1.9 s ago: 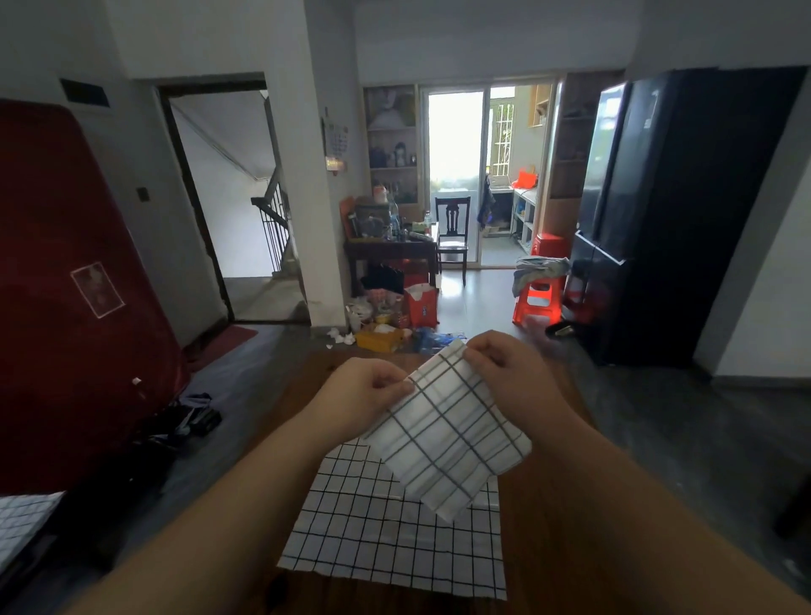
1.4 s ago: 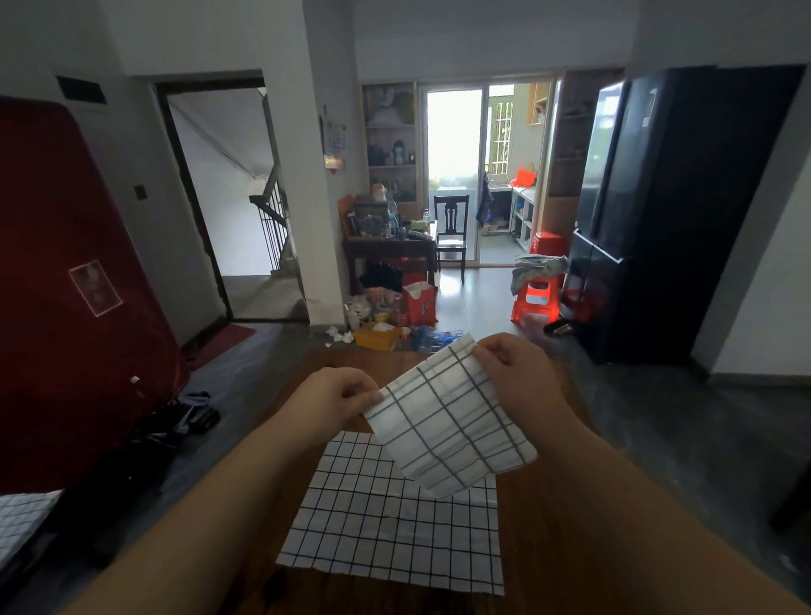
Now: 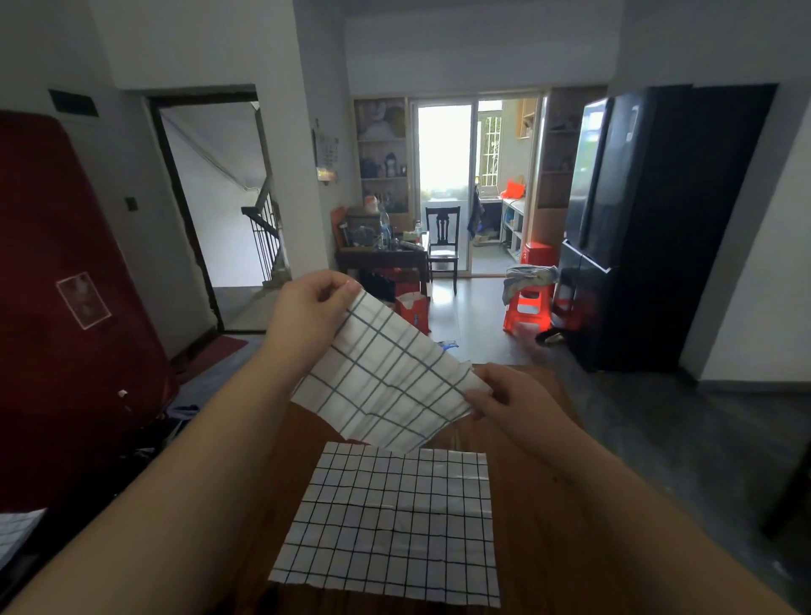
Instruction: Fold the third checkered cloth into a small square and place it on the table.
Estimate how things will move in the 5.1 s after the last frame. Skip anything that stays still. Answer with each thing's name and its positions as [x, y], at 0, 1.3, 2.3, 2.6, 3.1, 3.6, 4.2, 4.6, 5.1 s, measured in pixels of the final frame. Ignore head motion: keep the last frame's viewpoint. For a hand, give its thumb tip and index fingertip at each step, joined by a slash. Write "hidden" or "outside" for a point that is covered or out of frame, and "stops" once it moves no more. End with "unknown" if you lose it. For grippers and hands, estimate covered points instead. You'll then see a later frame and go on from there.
white cloth with gray checks: [384, 378] [390, 448] [404, 487] [413, 492] [441, 497] [442, 530] [425, 518] [429, 512] [444, 493]
left hand: [353, 281]/[363, 288] [386, 332]/[392, 343] [319, 457]/[342, 479] [343, 452]/[361, 452] [382, 458]/[393, 448] [448, 489]/[445, 497] [428, 463]/[434, 485] [437, 445]/[446, 442] [426, 434]/[434, 429]
right hand: [466, 391]/[460, 389] [451, 422]/[449, 438] [445, 444]/[429, 443] [457, 447]/[441, 446] [483, 451]/[467, 452] [467, 464]/[459, 480] [461, 463]/[457, 473] [454, 459]/[442, 463] [490, 445]/[481, 440]

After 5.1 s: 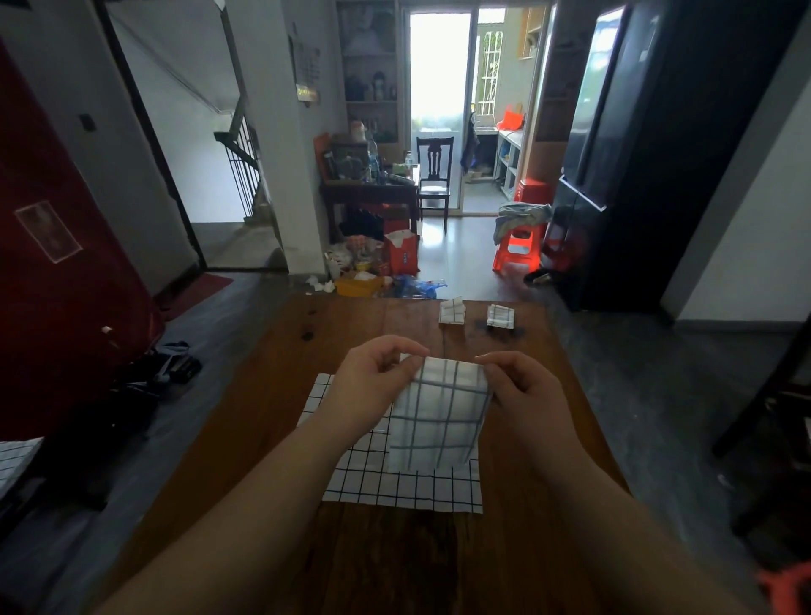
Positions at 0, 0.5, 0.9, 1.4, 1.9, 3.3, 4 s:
white cloth with gray checks: [438, 413] [433, 419] [425, 421] [435, 454] [423, 454] [445, 423] [455, 396]
left hand: [421, 358]/[430, 354] [415, 365]/[422, 361] [410, 359]/[417, 354] [432, 378]/[431, 376] [439, 400]/[435, 417] [435, 394]/[438, 396] [419, 375]/[438, 384]
right hand: [485, 369]/[476, 364] [480, 373]/[475, 369] [478, 381]/[467, 374] [459, 385]/[450, 395] [447, 391]/[446, 401] [471, 352]/[463, 360] [478, 387]/[468, 379]

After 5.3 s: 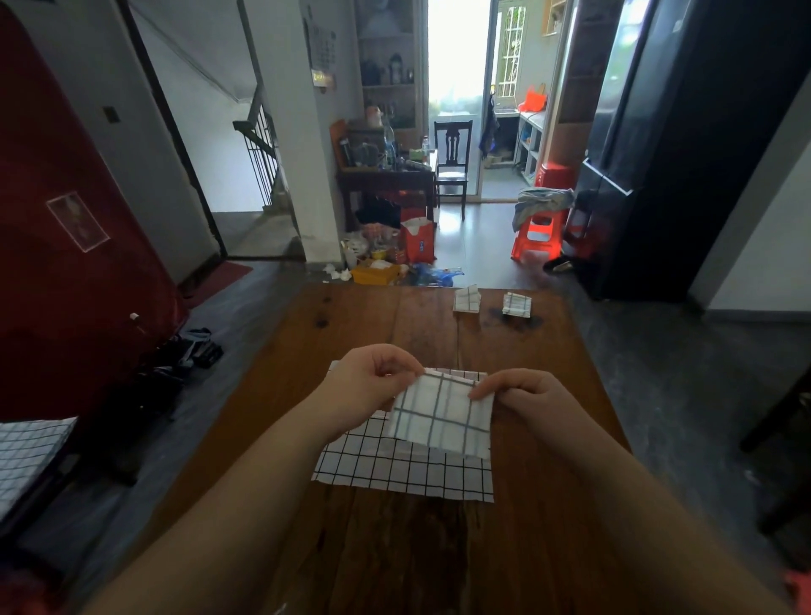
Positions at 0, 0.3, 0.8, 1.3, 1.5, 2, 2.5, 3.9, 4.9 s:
white cloth with gray checks: [444, 412] [443, 435] [451, 446] [395, 493] [327, 549] outside outside outside [687, 225]
left hand: [411, 374]/[421, 374] [423, 392]/[432, 379] [414, 434]/[422, 441] [341, 479]/[357, 477] [308, 481]/[322, 468] [331, 602]/outside outside outside [679, 217]/[683, 220]
right hand: [496, 393]/[474, 401] [457, 396]/[450, 397] [462, 407]/[459, 420] [384, 443]/[378, 461] [312, 487]/[308, 513] outside outside outside [708, 213]/[702, 216]

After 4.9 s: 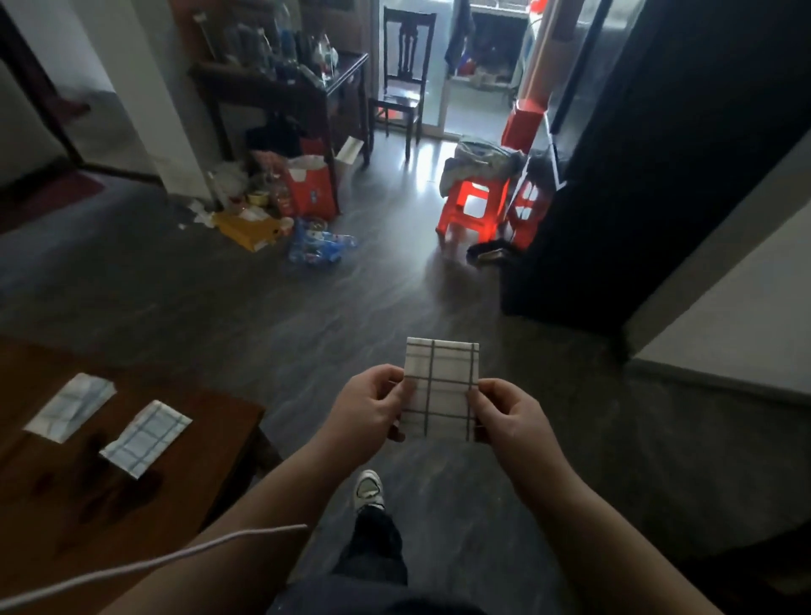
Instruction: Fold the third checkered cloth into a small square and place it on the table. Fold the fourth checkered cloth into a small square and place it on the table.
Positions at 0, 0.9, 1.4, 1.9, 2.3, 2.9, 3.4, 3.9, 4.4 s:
white cloth with gray checks: [440, 389] [275, 183] [149, 198] outside outside outside stops
left hand: [410, 378]/[416, 390] [257, 178]/[262, 182] [136, 199]/[141, 200] outside outside outside outside [262, 292]/[276, 314] [425, 291]/[461, 306]
right hand: [469, 389]/[459, 390] [286, 170]/[283, 167] [151, 174]/[146, 174] outside outside outside outside [222, 300]/[227, 328] [364, 313]/[385, 340]

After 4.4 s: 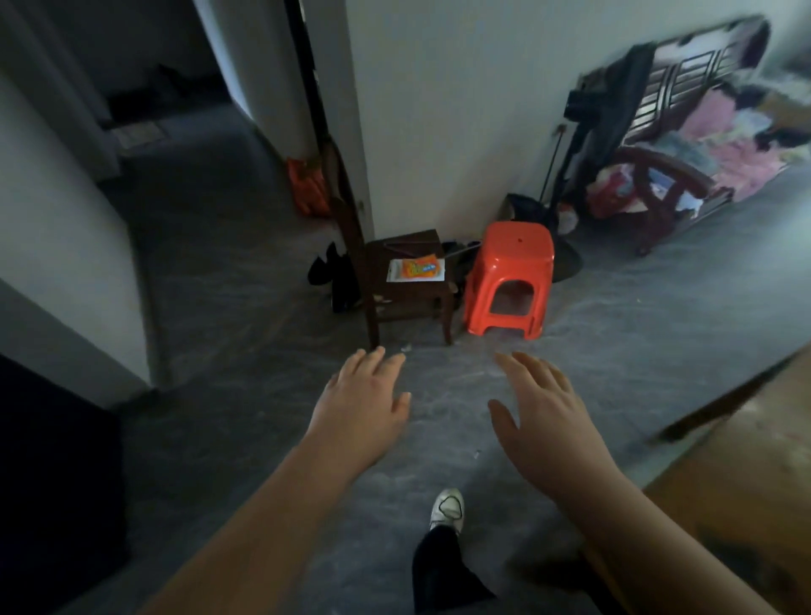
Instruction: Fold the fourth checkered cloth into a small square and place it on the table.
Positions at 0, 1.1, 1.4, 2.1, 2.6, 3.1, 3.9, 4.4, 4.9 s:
left hand: [409, 385]/[399, 342] [644, 202]/[652, 188] [709, 178]/[723, 168] outside outside outside outside outside outside
right hand: [494, 405]/[502, 354] [668, 201]/[696, 188] [725, 179]/[757, 172] outside outside outside outside outside outside

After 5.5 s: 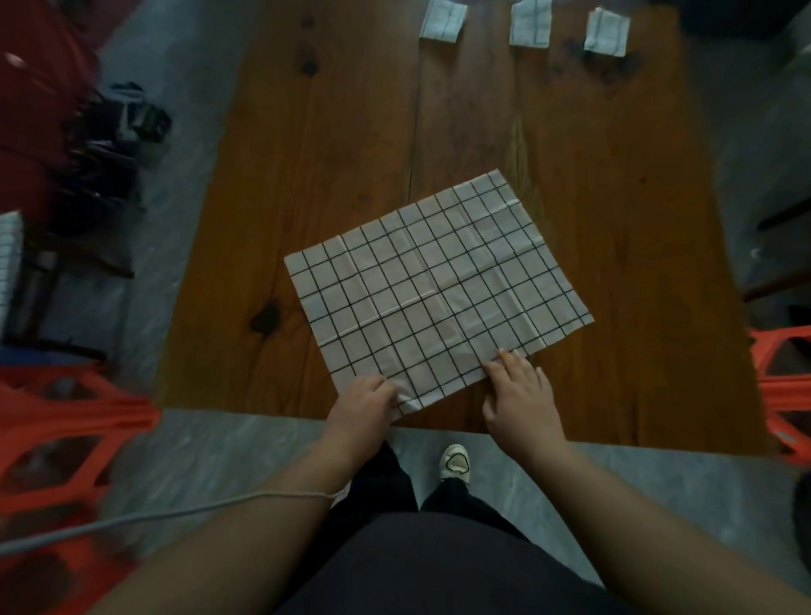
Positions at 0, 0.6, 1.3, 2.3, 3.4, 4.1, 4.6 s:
white cloth with black grid: [435, 292] [464, 288] [470, 311] [480, 309] [483, 282] [477, 277] [478, 290]
left hand: [393, 404]/[397, 399] [446, 408]/[465, 388] [404, 444]/[434, 397] [385, 314]/[400, 305] [457, 268]/[469, 234] [452, 320]/[462, 286] [444, 326]/[456, 293]
right hand: [487, 393]/[487, 355] [511, 408]/[506, 366] [519, 450]/[501, 405] [599, 368]/[588, 362] [582, 245]/[588, 229] [579, 303]/[576, 302] [584, 325]/[586, 320]

